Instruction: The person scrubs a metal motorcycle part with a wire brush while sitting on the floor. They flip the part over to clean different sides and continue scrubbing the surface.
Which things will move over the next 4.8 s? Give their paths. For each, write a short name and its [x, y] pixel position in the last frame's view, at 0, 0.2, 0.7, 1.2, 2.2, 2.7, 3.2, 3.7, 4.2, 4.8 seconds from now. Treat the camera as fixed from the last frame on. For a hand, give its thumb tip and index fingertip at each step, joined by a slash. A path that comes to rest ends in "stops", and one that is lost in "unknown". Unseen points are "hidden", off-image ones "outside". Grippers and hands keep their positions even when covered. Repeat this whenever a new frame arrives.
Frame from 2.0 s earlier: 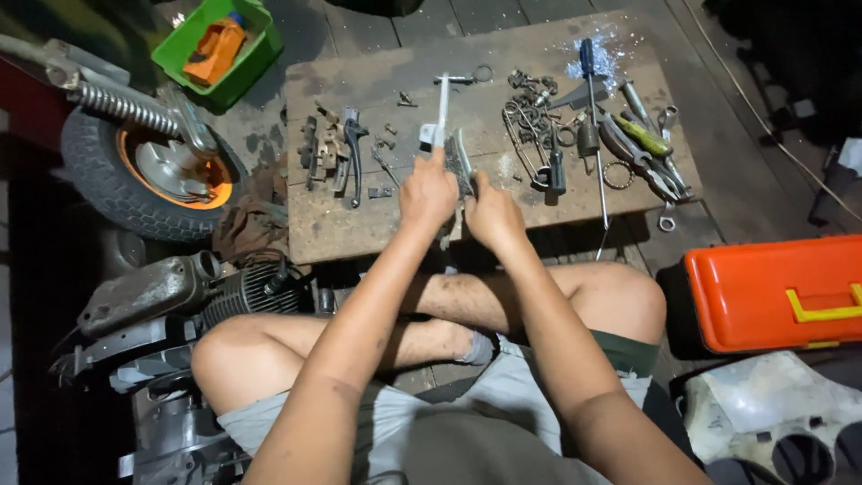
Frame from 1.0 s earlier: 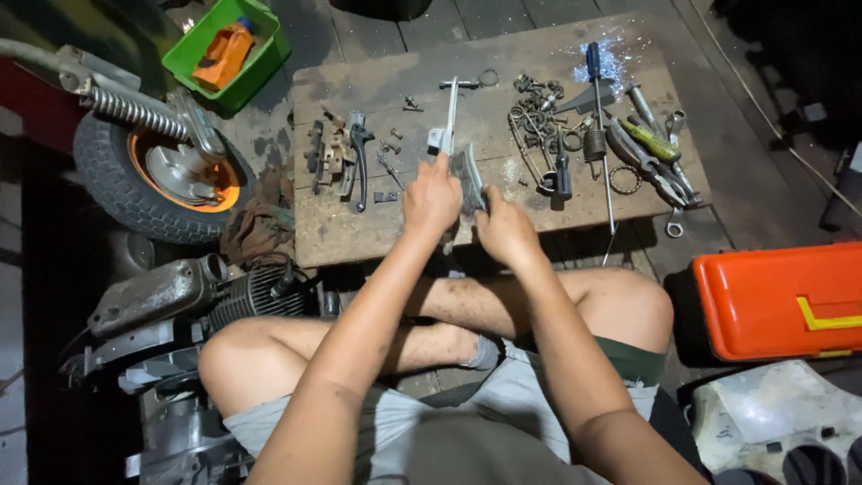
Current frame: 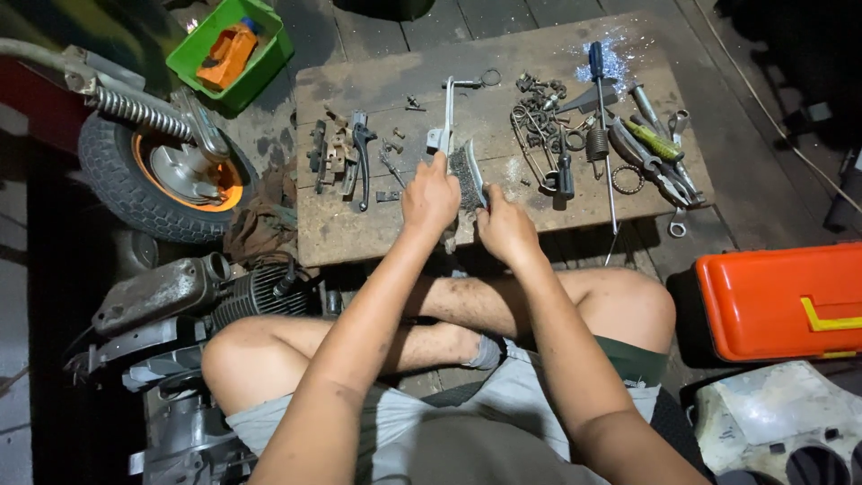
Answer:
right hand: [481, 213]/[489, 199] [481, 212]/[487, 197] [486, 217]/[489, 201] [467, 201]/[474, 183] [466, 202]/[476, 183] [472, 202]/[478, 184] [476, 207]/[481, 190] [471, 201]/[477, 182] [484, 206]/[484, 187] [478, 208]/[480, 185]

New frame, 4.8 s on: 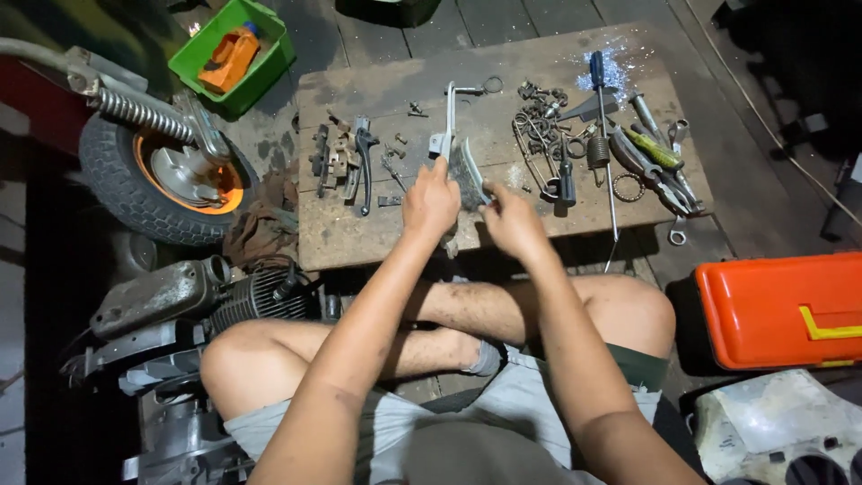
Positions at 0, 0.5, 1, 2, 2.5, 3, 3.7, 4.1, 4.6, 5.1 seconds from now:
right hand: [482, 212]/[483, 189] [489, 210]/[493, 191] [478, 209]/[482, 188] [491, 203]/[494, 185] [476, 211]/[480, 192] [474, 214]/[479, 193] [496, 206]/[500, 186] [501, 216]/[500, 197] [496, 212]/[499, 194] [490, 210]/[495, 191]

